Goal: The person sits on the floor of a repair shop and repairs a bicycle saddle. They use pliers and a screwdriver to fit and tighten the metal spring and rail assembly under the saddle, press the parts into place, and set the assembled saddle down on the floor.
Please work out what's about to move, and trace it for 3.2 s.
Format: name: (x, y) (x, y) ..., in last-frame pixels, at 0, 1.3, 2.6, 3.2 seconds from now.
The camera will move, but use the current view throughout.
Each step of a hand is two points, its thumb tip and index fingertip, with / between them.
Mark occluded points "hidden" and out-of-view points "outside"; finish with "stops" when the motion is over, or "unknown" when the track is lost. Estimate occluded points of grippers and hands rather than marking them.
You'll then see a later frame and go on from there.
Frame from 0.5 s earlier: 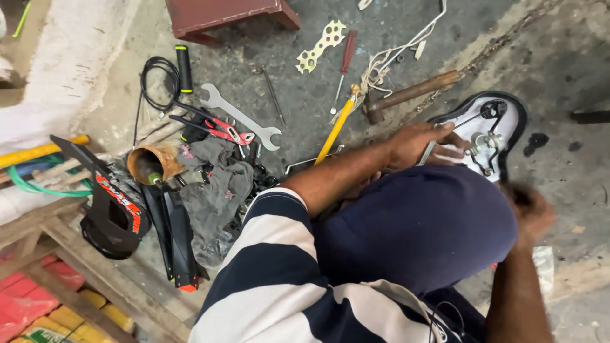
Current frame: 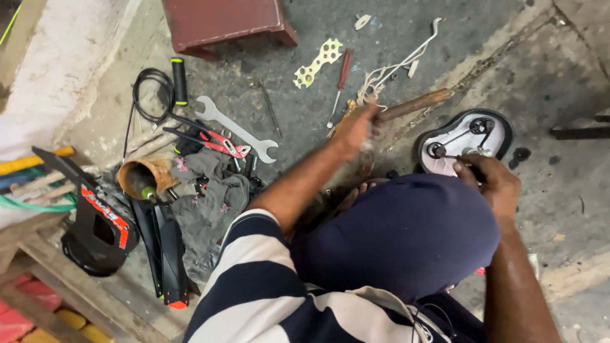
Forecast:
small silver wrench: (368, 143) (277, 109) stops
left hand: (373, 100)/(380, 118) (365, 72)/(362, 65) outside outside
right hand: (455, 166)/(464, 158) (530, 255)/(543, 240) (505, 247)/(518, 234) (509, 247)/(518, 233)

